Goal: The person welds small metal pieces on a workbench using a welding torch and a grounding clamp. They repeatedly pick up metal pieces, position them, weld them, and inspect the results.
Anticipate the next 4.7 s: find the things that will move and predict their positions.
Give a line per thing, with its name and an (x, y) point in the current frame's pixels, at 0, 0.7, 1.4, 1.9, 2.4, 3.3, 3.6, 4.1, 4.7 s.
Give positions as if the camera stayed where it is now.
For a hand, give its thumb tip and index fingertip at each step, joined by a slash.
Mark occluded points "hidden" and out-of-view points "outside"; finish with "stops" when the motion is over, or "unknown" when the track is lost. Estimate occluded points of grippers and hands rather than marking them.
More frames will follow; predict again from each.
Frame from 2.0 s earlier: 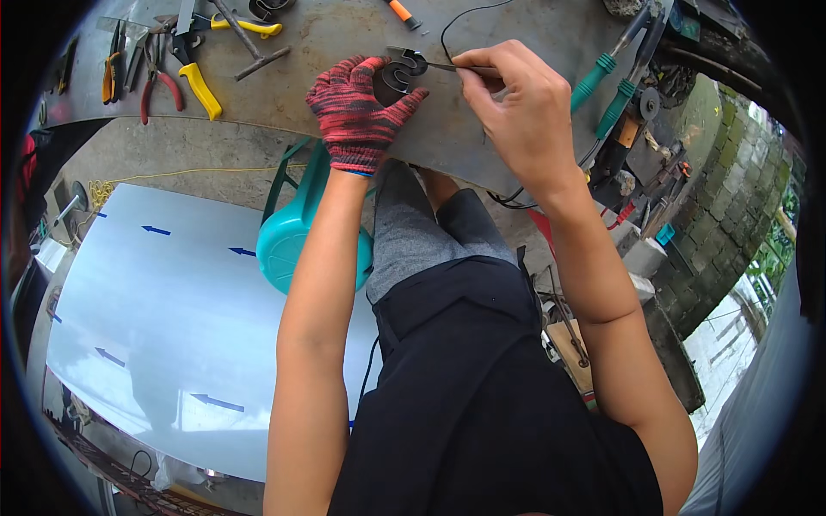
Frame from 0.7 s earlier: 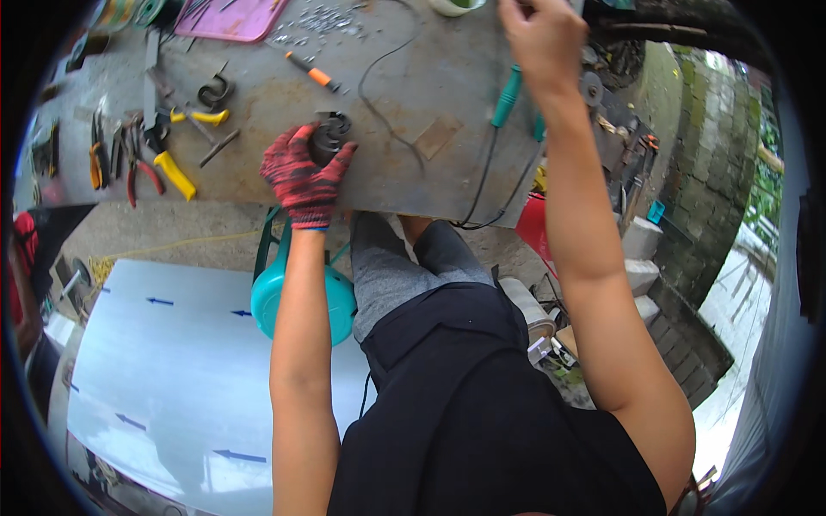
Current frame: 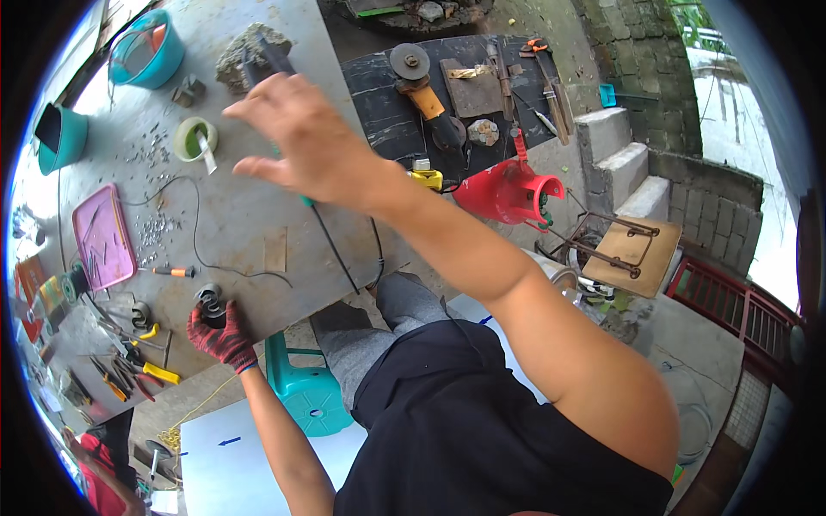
S-shaped metal letter: (210, 303) (202, 317) (216, 301) (221, 290) stops
rusty bent-tip soldering iron: (501, 80) (497, 73) (521, 66) (339, 222) (267, 281) stops
left hand: (230, 303)/(198, 307) (220, 312)/(190, 316) (237, 299)/(202, 301) (244, 288)/(208, 291) (243, 288)/(207, 292) (244, 289)/(210, 295) stops
right hand: (253, 148)/(245, 111) (497, 97)/(515, 90) (525, 82)/(534, 77) (390, 268)/(364, 233) (325, 294)/(282, 276) (323, 299)/(278, 282) stops

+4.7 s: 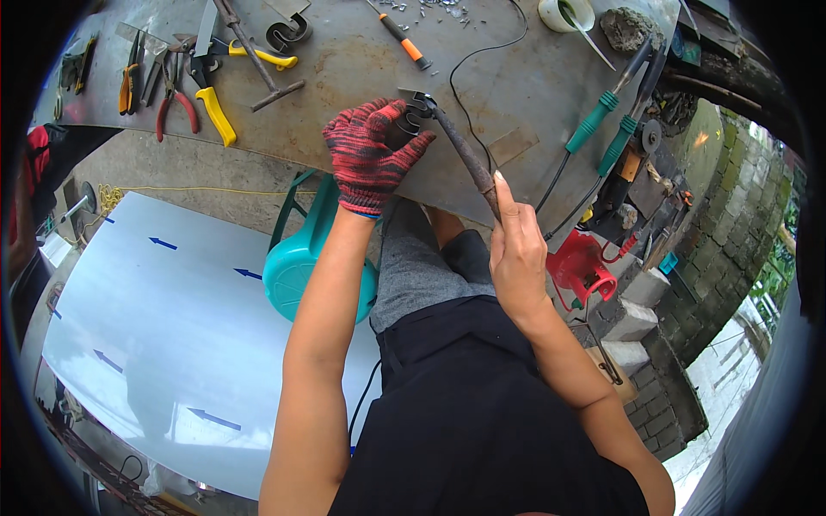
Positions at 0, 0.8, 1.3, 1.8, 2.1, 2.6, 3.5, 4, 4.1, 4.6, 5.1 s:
rusty bent-tip soldering iron: (470, 157) (472, 156) (477, 156) (475, 154) (473, 153) (527, 173) (491, 173) (490, 171) (487, 170) (482, 168) (563, 184)
right hand: (501, 224)/(503, 175) (510, 221)/(504, 173) (516, 225)/(510, 173) (517, 219)/(508, 169) (517, 217)/(507, 170) (545, 240)/(554, 190) (512, 231)/(518, 183) (510, 232)/(516, 181) (507, 229)/(512, 180) (503, 226)/(506, 176) (555, 248)/(576, 207)

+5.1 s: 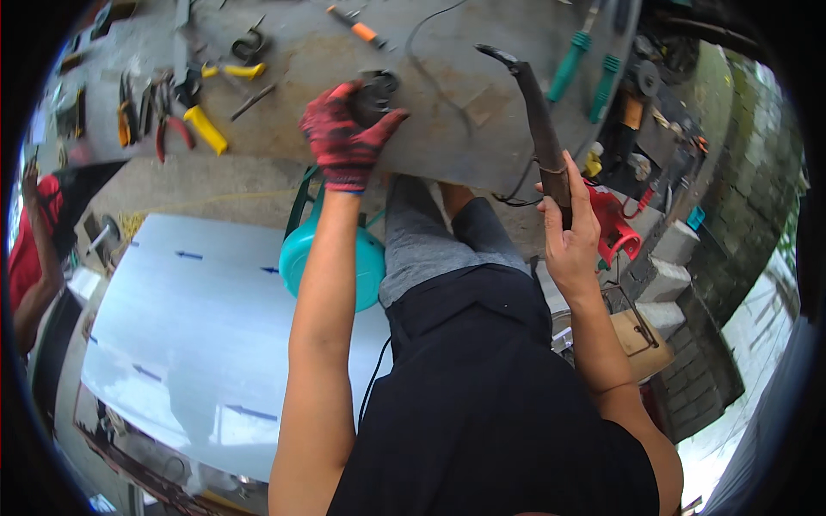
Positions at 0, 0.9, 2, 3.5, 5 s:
S-shaped metal letter: (374, 95) (309, 101) (308, 104) (460, 150) (471, 238)
rusty bent-tip soldering iron: (542, 132) (686, 152) (675, 140) (685, 137) (685, 137)
left hand: (401, 112)/(359, 85) (289, 100)/(288, 93) (292, 101)/(289, 96) (486, 193)/(445, 132) (483, 276)/(445, 227)
right hand: (547, 200)/(561, 153) (669, 165)/(679, 164) (657, 149)/(670, 152) (619, 205)/(621, 185) (632, 287)/(648, 258)

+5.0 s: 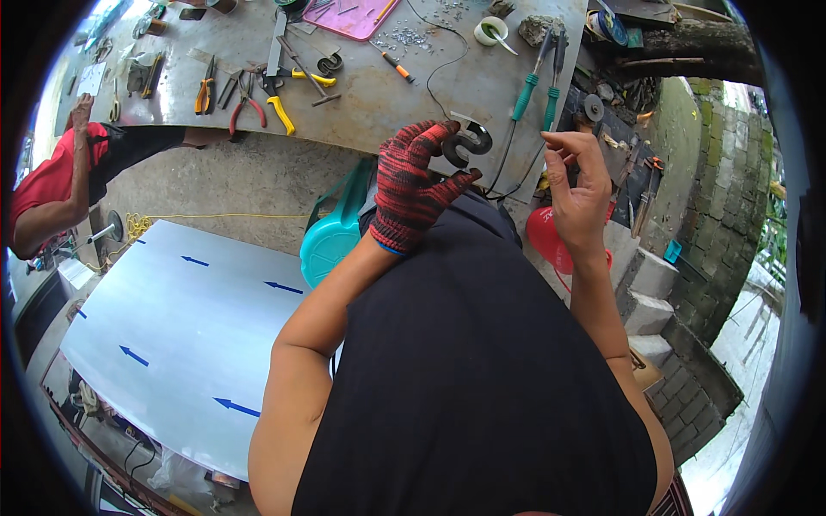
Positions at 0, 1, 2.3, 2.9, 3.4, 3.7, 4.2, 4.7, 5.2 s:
S-shaped metal letter: (466, 142) (476, 140) (407, 72) (391, 62) (382, 64) (384, 65) (389, 68) (387, 72) (379, 80)
left hand: (473, 176)/(455, 126) (478, 168)/(459, 123) (428, 105)/(393, 64) (415, 95)/(378, 56) (408, 95)/(372, 57) (409, 96)/(371, 58) (416, 99)/(376, 61) (416, 100)/(373, 66) (409, 106)/(366, 76)
right hand: (547, 153)/(549, 137) (664, 425)/(673, 440) (465, 208)/(424, 151) (433, 177)/(384, 115) (422, 177)/(375, 121) (426, 177)/(380, 124) (437, 182)/(392, 130) (439, 184)/(394, 133) (432, 184)/(387, 134)

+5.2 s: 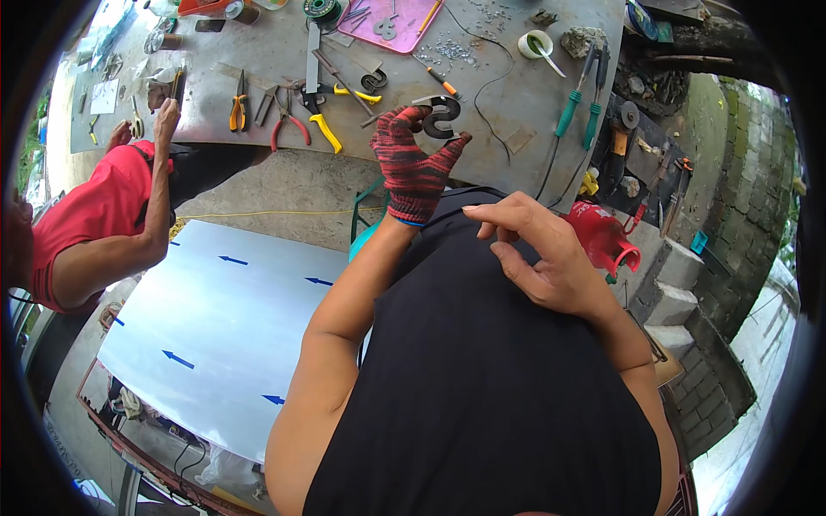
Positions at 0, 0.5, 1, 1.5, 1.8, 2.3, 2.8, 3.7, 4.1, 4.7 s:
left hand: (467, 140)/(425, 111) (464, 141)/(421, 113) (457, 145)/(420, 117) (459, 145)/(425, 117) (456, 146)/(424, 118) (452, 147)/(423, 124) (450, 147)/(429, 122) (402, 114)/(393, 103) (381, 32)/(372, 29) (399, 13)/(384, 14)

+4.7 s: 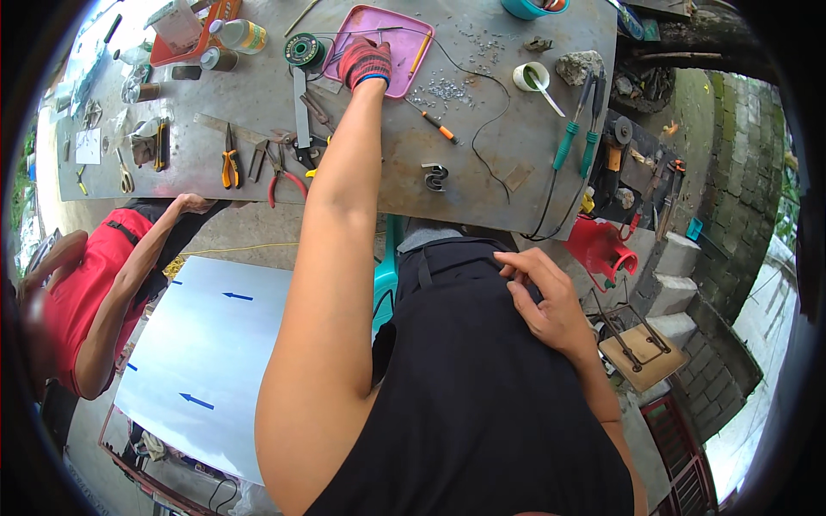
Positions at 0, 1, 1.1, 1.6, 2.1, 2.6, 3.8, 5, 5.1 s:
small thin metal strip: hidden (494, 184) (511, 210) (542, 264) (562, 285) (539, 284) (515, 276) (537, 252) (536, 250)
left hand: (385, 45)/(369, 47) (478, 185)/(479, 188) (495, 217)/(496, 216) (547, 269)/(545, 251) (555, 290)/(553, 276) (528, 292)/(525, 278) (503, 285)/(500, 270) (441, 181)/(411, 163) (445, 177)/(418, 161)
right hand: (515, 287)/(501, 256) (547, 217)/(541, 193) (540, 221)/(534, 201) (560, 273)/(558, 267) (570, 295)/(568, 285) (553, 289)/(552, 282) (529, 278)/(528, 273) (547, 255)/(548, 248) (546, 252)/(547, 246)

